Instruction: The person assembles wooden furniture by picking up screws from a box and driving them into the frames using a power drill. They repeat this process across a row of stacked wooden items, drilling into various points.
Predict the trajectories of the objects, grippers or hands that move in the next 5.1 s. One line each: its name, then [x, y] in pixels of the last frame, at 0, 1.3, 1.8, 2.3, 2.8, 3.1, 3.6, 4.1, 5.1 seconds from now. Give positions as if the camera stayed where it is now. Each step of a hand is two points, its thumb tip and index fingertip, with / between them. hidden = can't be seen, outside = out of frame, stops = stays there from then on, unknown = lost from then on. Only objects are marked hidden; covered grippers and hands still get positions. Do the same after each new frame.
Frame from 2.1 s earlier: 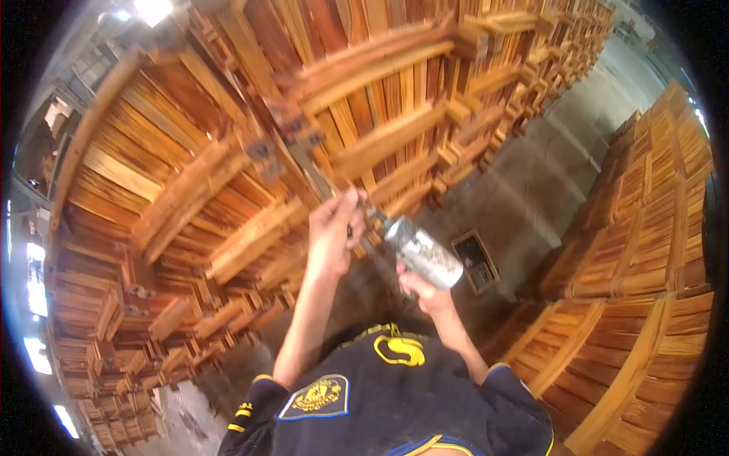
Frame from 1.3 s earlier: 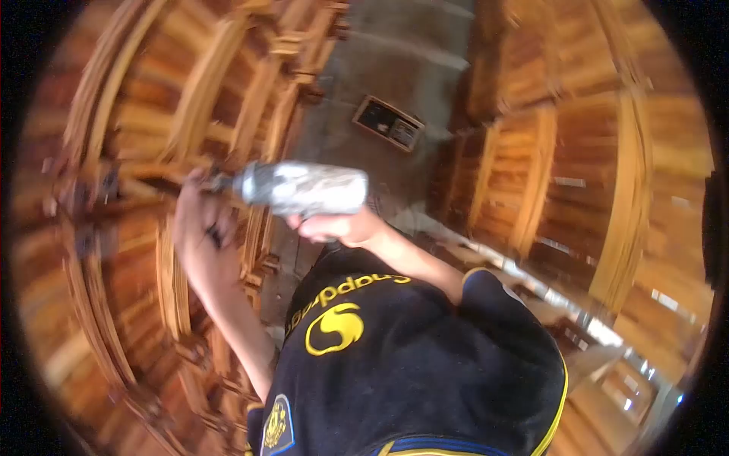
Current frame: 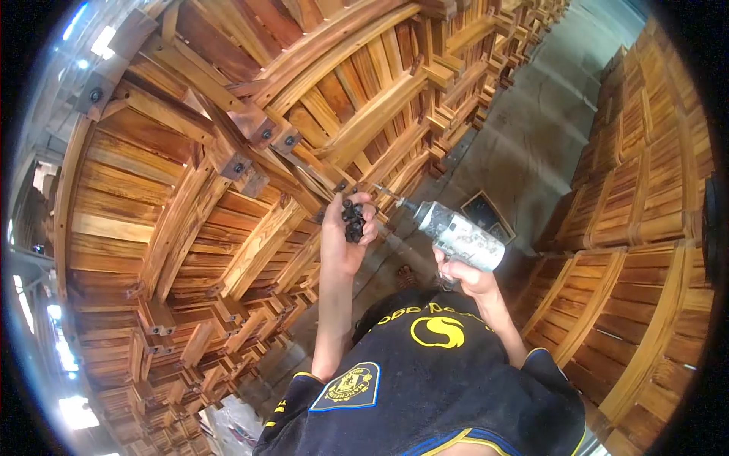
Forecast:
silver pneumatic drill: [460, 237] [424, 216] [386, 154] [319, 80] [292, 27] [279, 17] outside outside outside
handful of black screw-on feet: [353, 221] [330, 203] [240, 152] [165, 90] [147, 74] [145, 72] hidden hidden hidden
black furniture foot with screw: hidden hidden hidden hidden outside outside [195, 1] outside outside
left hand: [340, 193]/[363, 197] [321, 164]/[346, 172] [233, 103]/[264, 108] [145, 45]/[177, 30] [120, 38]/[144, 13] [118, 39]/[142, 13] [167, 90]/[166, 80] [184, 73]/[174, 77] [183, 76]/[174, 73]
right hand: [447, 271]/[441, 246] [418, 247]/[409, 229] [371, 200]/[361, 175] [297, 138]/[297, 110] [279, 93]/[269, 61] [273, 84]/[262, 55] [243, 73]/[221, 36] [252, 54]/[233, 19] [206, 61]/[191, 41]

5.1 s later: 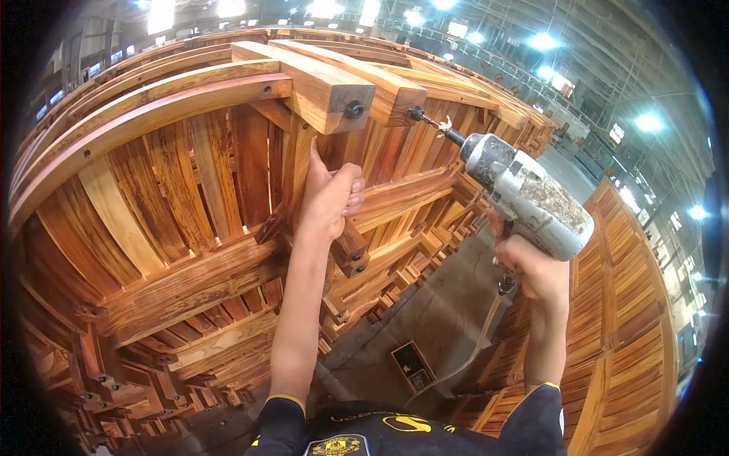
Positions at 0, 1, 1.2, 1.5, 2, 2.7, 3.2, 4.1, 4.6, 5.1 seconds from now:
silver pneumatic drill: [526, 196] [519, 192] [517, 190] [515, 190] [517, 204] [464, 356] [470, 361] [509, 279] [506, 267] [500, 262]
handful of black screw-on feet: hidden hidden hidden hidden hidden [348, 386] [373, 372] [478, 251] [489, 236] [487, 234]
left hand: [360, 169]/[318, 142] [357, 176]/[314, 145] [358, 175]/[314, 145] [358, 176]/[314, 146] [357, 181]/[316, 152] [355, 376]/[363, 372] [382, 362]/[391, 360] [479, 235]/[482, 243] [491, 223]/[492, 230] [489, 219]/[489, 224]
right hand: [506, 240]/[503, 220] [497, 236]/[497, 213] [495, 234]/[496, 210] [494, 233]/[494, 207] [493, 254]/[493, 216] [451, 375]/[455, 360] [458, 375]/[460, 366] [506, 293]/[503, 277] [504, 278]/[502, 265] [496, 271]/[496, 262]

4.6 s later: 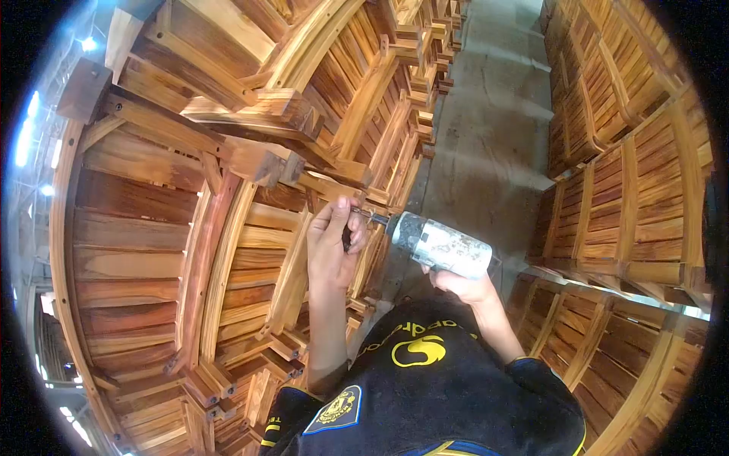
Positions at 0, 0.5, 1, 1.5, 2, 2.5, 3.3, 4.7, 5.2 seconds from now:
silver pneumatic drill: [441, 245] [426, 233] [436, 241] [430, 249] [422, 263] [409, 270] [385, 224] [262, 50] [258, 31]
handful of black screw-on feet: [346, 237] [343, 230] [338, 235] [330, 241] [318, 244] [310, 257] [251, 229] [118, 166] [116, 165]
black furniture foot with screw: hidden hidden hidden hidden [321, 217] [315, 225] [276, 177] [147, 56] [145, 53]
left hand: [339, 198]/[355, 205] [333, 187]/[349, 187] [327, 207]/[346, 206] [319, 212]/[334, 212] [303, 215]/[322, 214] [295, 215]/[316, 220] [234, 173]/[258, 175] [85, 110]/[83, 70] [77, 112]/[81, 76]
right hand: [435, 281]/[428, 247] [419, 264]/[411, 245] [426, 271]/[418, 252] [421, 279]/[413, 261] [414, 290]/[407, 275] [405, 300]/[401, 282] [379, 267]/[370, 240] [264, 143]/[236, 94] [276, 131]/[226, 65]

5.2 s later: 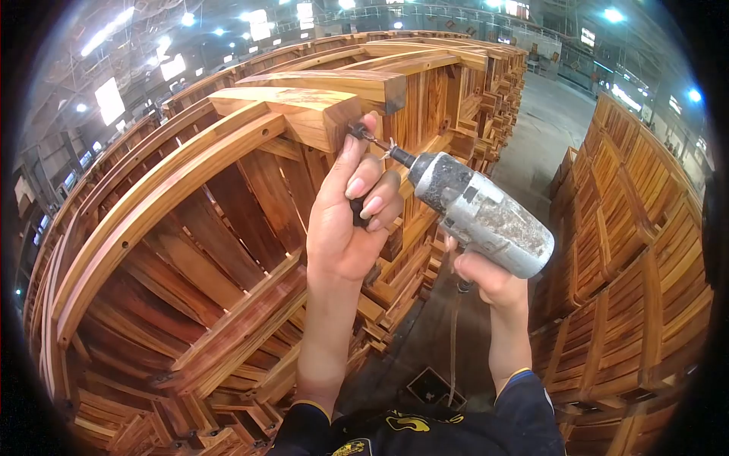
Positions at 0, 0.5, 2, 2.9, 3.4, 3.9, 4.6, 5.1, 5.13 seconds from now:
silver pneumatic drill: [482, 213] [499, 194] [491, 170] [493, 188] [461, 334] [432, 367] [426, 394] [428, 389] [430, 389]
handful of black screw-on feet: [359, 212] [298, 216] hidden [307, 227] [367, 385] [366, 381] [357, 371] [364, 370] [367, 370]
left hand: [344, 138]/[370, 120] [274, 177]/[264, 158] [297, 161]/[271, 146] [290, 185]/[275, 160] [374, 371]/[384, 368] [374, 371]/[385, 369] [355, 346]/[364, 352] [363, 340]/[373, 348] [365, 340]/[376, 347]
right hand: [463, 261]/[458, 216] [480, 251]/[475, 196] [481, 232]/[469, 190] [479, 251]/[473, 200] [448, 361]/[449, 333] [424, 392]/[424, 371] [420, 419]/[416, 387] [422, 414]/[420, 383] [423, 413]/[422, 383]

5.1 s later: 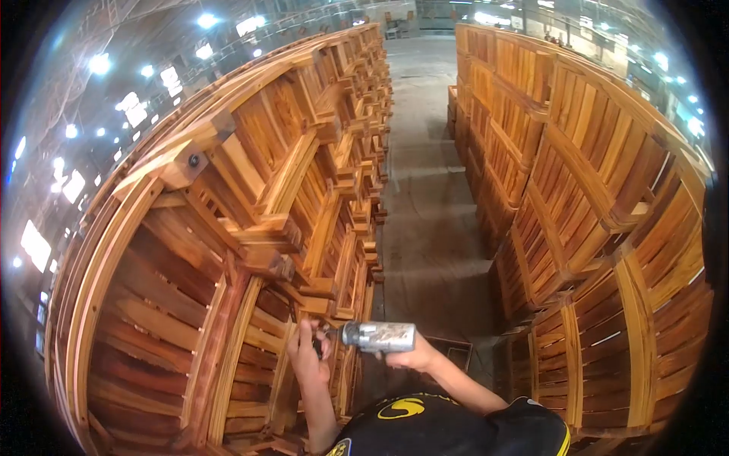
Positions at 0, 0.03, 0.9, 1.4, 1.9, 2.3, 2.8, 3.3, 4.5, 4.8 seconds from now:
silver pneumatic drill: [379, 336] [381, 335] [388, 330] [386, 328] [389, 321] [390, 321] [391, 319] [395, 317] [392, 324] [389, 326]
left hand: [300, 321]/[314, 324] [301, 319]/[315, 323] [311, 325]/[321, 321] [308, 320]/[318, 316] [318, 322]/[329, 318] [310, 326]/[320, 320] [318, 323]/[325, 319] [318, 322]/[327, 316] [308, 318]/[321, 316] [306, 314]/[318, 314]
right hand: [389, 360]/[368, 335] [389, 359]/[370, 333] [389, 355]/[380, 345] [389, 353]/[377, 342] [391, 349]/[378, 337] [390, 349]/[378, 336] [391, 345]/[382, 335] [395, 343]/[386, 333] [396, 347]/[384, 336] [395, 350]/[383, 337]

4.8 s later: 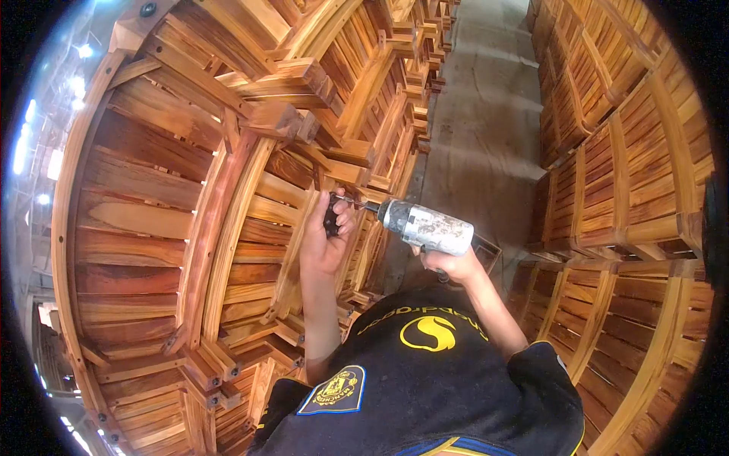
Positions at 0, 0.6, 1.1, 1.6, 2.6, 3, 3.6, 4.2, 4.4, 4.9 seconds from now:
silver pneumatic drill: [427, 227] [427, 213] [415, 183] [390, 165] [385, 151] [383, 149] [377, 147] [377, 145] [392, 156] [380, 147]
handful of black screw-on feet: [331, 221] [342, 211] [327, 183] [312, 166] hidden hidden hidden hidden [279, 213] [326, 254]
black furniture foot with screw: [333, 198] [341, 186] [320, 162] [296, 138] [298, 125] [297, 125] [292, 124] stops
left hand: [323, 192]/[339, 193] [336, 178]/[349, 179] [318, 146]/[331, 146] [305, 127]/[315, 123] [222, 134]/[221, 126] [228, 128]/[229, 125] [229, 138]/[226, 124] [227, 134]/[222, 121] [269, 174]/[279, 164] [323, 231]/[331, 224]
right hand: [427, 260]/[417, 241] [429, 239]/[421, 223] [418, 208]/[410, 193] [389, 184]/[380, 155] [392, 176]/[385, 158] [393, 176]/[384, 161] [381, 175]/[380, 163] [381, 172]/[377, 160] [392, 183]/[385, 165] [381, 176]/[374, 161]

